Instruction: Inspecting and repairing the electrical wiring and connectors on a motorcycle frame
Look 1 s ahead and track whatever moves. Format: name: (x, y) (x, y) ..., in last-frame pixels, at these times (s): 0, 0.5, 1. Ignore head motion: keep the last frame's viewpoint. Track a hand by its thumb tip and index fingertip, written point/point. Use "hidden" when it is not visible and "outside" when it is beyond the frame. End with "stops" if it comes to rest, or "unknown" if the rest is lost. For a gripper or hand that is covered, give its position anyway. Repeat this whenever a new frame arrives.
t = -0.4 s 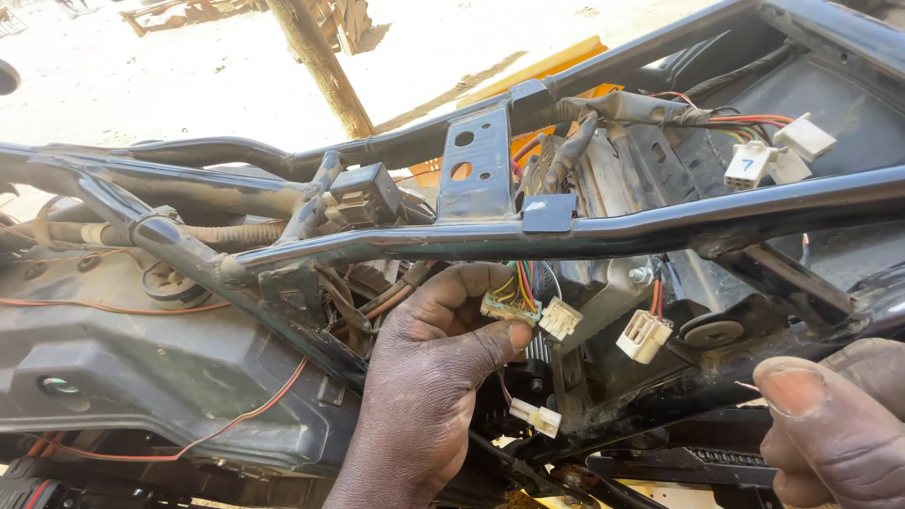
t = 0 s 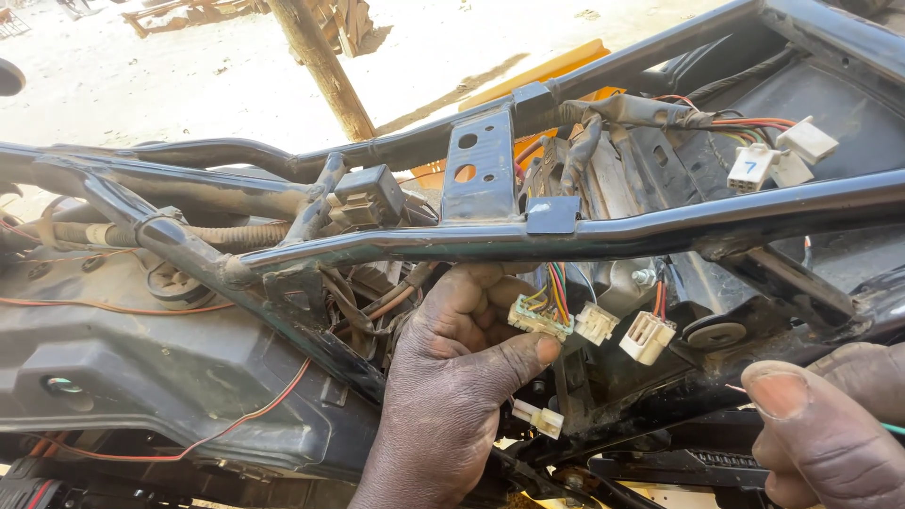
wide white multi-pin connector with colored wires: (540, 320) (566, 326) (569, 326)
left hand: (560, 346)/(534, 280) (582, 353)/(554, 289) (588, 358)/(550, 297)

